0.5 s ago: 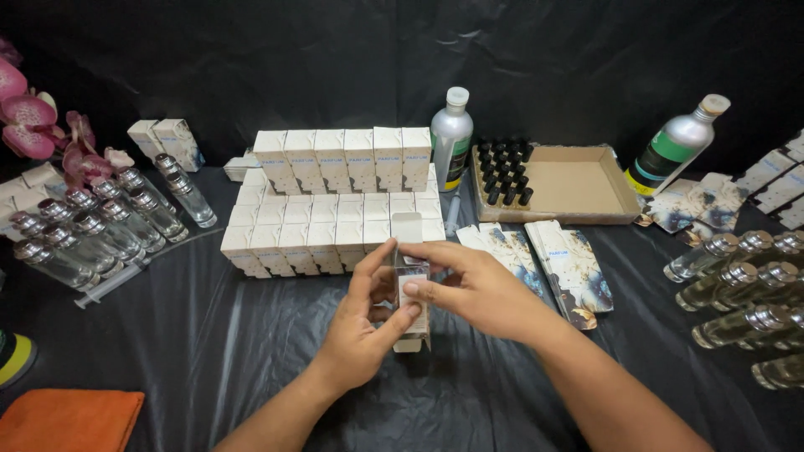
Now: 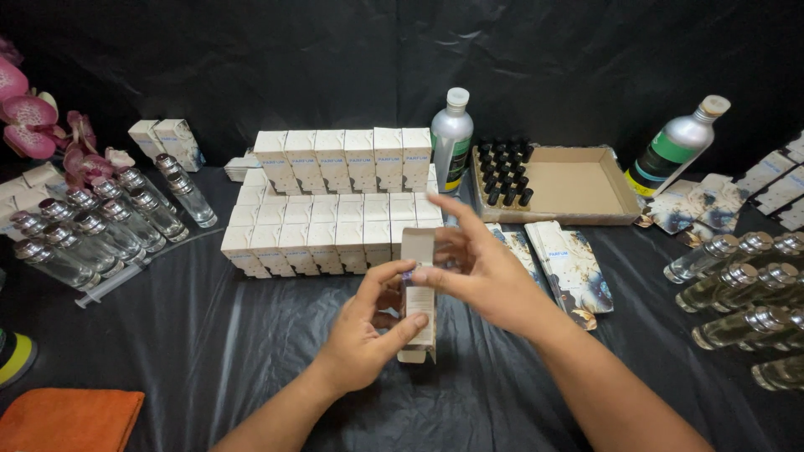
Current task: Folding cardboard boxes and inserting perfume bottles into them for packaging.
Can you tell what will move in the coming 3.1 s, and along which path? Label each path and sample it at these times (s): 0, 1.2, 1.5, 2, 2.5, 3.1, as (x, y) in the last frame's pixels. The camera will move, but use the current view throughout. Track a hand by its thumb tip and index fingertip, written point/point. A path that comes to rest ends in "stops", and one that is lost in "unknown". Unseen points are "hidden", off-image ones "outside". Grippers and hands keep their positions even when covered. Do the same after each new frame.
small white perfume carton: (418, 311) (427, 324) (425, 325) (424, 325) (426, 327) (428, 330)
left hand: (421, 319)/(414, 264) (429, 334)/(423, 277) (427, 330)/(422, 274) (425, 330)/(420, 274) (426, 333)/(422, 277) (430, 338)/(425, 281)
right hand: (415, 276)/(422, 193) (430, 252)/(419, 242) (431, 252)/(417, 242) (438, 253)/(417, 241) (429, 256)/(418, 244) (423, 261)/(418, 252)

